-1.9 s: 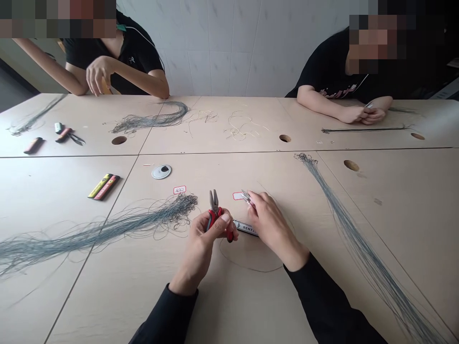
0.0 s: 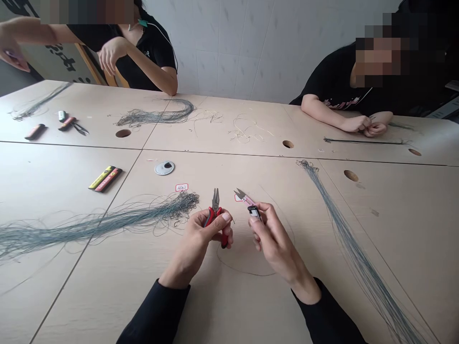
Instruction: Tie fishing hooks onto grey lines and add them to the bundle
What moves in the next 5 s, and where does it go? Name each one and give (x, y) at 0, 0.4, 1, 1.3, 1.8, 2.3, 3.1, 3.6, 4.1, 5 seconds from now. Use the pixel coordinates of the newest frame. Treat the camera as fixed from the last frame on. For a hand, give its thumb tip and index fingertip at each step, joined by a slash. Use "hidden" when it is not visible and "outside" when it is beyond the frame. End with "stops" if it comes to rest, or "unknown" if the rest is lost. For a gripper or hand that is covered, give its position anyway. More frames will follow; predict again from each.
red-handled pliers: (216, 210) (218, 212) (226, 216) (227, 216) (226, 215) (225, 214) (224, 214) (225, 214) (221, 213) (213, 207)
black and white lighter: (255, 216) (252, 230) (250, 233) (249, 233) (249, 233) (266, 221) (264, 224) (263, 226) (256, 216) (253, 221)
left hand: (233, 213)/(225, 231) (234, 214)/(227, 230) (243, 221)/(236, 238) (243, 221)/(236, 238) (243, 220)/(235, 238) (241, 219)/(234, 233) (240, 219)/(234, 233) (240, 220)/(234, 233) (239, 216)/(232, 232) (224, 207)/(228, 204)
right hand: (253, 214)/(247, 213) (254, 213)/(240, 236) (249, 216)/(252, 247) (249, 217)/(252, 249) (250, 216)/(252, 248) (250, 218)/(247, 227) (247, 222)/(244, 233) (244, 222)/(243, 238) (253, 216)/(250, 216) outside

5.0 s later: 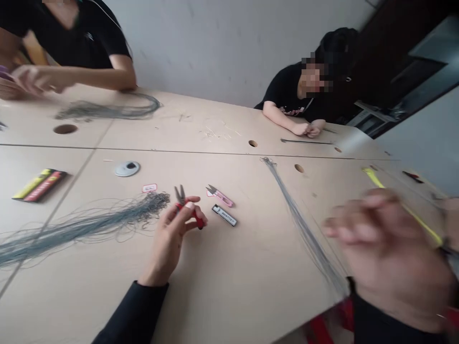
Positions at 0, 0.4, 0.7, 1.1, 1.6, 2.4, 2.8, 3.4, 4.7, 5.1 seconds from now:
red-handled pliers: (184, 204) (173, 205) (173, 205) (174, 205) (171, 206) (193, 216) (195, 228) (196, 233) stops
left hand: (194, 203)/(199, 201) (183, 201)/(190, 199) (183, 201)/(188, 199) (181, 202)/(187, 200) (181, 203)/(188, 202) (199, 219)/(205, 226) (193, 231)/(206, 244) (196, 239)/(209, 249) stops

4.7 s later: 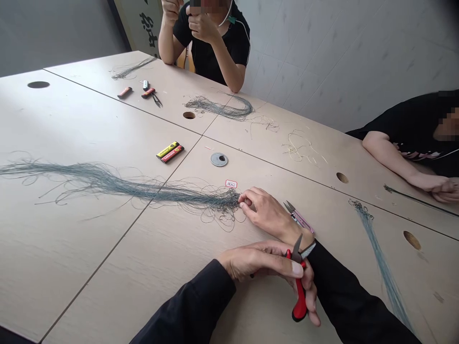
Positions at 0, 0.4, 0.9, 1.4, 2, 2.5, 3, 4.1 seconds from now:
red-handled pliers: (298, 258) (298, 258) (297, 259) (297, 259) (298, 260) (297, 259) (297, 260) (277, 227)
left hand: (307, 272)/(304, 286) (306, 272)/(305, 287) (302, 273)/(308, 289) (304, 273)/(305, 292) (307, 277)/(305, 296) (305, 273)/(311, 291) (307, 276)/(306, 292) (294, 237)/(296, 247)
right hand: (244, 203)/(240, 206) (243, 200)/(238, 202) (235, 206)/(234, 207) (242, 202)/(239, 206) (239, 203)/(233, 205) (232, 203)/(229, 205) (237, 198)/(237, 202) (385, 197)/(384, 194)

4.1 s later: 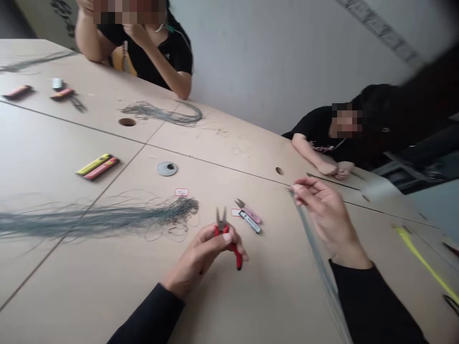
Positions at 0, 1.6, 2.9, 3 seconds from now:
red-handled pliers: (222, 228) (222, 256) (215, 271) (215, 271)
grey line with hook: (281, 193) (293, 229) (294, 247) (294, 248)
left hand: (236, 233)/(240, 242) (231, 253)/(227, 263) (155, 223)/(161, 220) (159, 221)/(170, 211)
right hand: (296, 185)/(298, 182) (305, 226)/(302, 220) (257, 237)/(252, 237) (256, 237)/(252, 238)

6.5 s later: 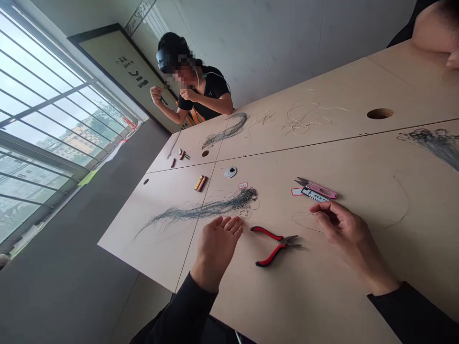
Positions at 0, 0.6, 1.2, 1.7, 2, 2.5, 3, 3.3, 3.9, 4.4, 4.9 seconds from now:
red-handled pliers: (282, 243) (282, 243) (273, 241) (218, 231) (212, 223) stops
pink thread snips: (318, 188) (318, 188) (318, 188) (318, 188) (318, 188) (318, 188) (318, 188) (318, 188) (318, 188) (318, 188) (309, 183)
grey line with hook: (393, 224) (370, 214) (370, 212) (373, 210) (372, 206) (298, 217) (300, 200) (296, 196) (292, 191) (293, 192) (253, 179)
left hand: (224, 218)/(227, 212) (238, 230)/(241, 230) (269, 262)/(275, 236) (225, 239)/(223, 221) (280, 216)/(287, 215) (283, 180)/(284, 186) (288, 160)/(290, 164) (281, 155)/(287, 161) (277, 154)/(278, 169) (278, 152)/(280, 168) (215, 144)/(219, 148)
right hand: (316, 214)/(313, 215) (297, 229)/(292, 234) (301, 221)/(298, 223) (301, 214)/(302, 210) (297, 208)/(298, 205) (290, 176)/(289, 184) (287, 154)/(289, 165) (287, 155)/(292, 174) (282, 160)/(281, 172) (285, 159)/(289, 175) (311, 183)/(315, 186)

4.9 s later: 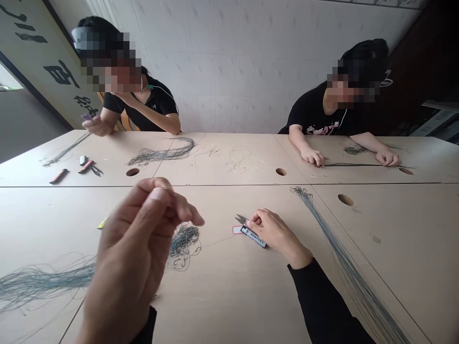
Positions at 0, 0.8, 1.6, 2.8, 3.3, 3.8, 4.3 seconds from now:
pink thread snips: (248, 224) (254, 205) (228, 276) (229, 272) stops
grey line with hook: (219, 241) (217, 249) (210, 248) (236, 214) (243, 219) stops
left hand: (171, 186)/(177, 194) (217, 194)/(218, 208) (194, 191)/(192, 209) (238, 202)/(235, 216) (246, 208)/(246, 223) (247, 210)/(247, 225) (246, 208)/(243, 223)
right hand: (249, 224)/(253, 226) (253, 198)/(252, 207) (227, 283)/(227, 282) (251, 206)/(251, 242) (253, 208)/(257, 240) stops

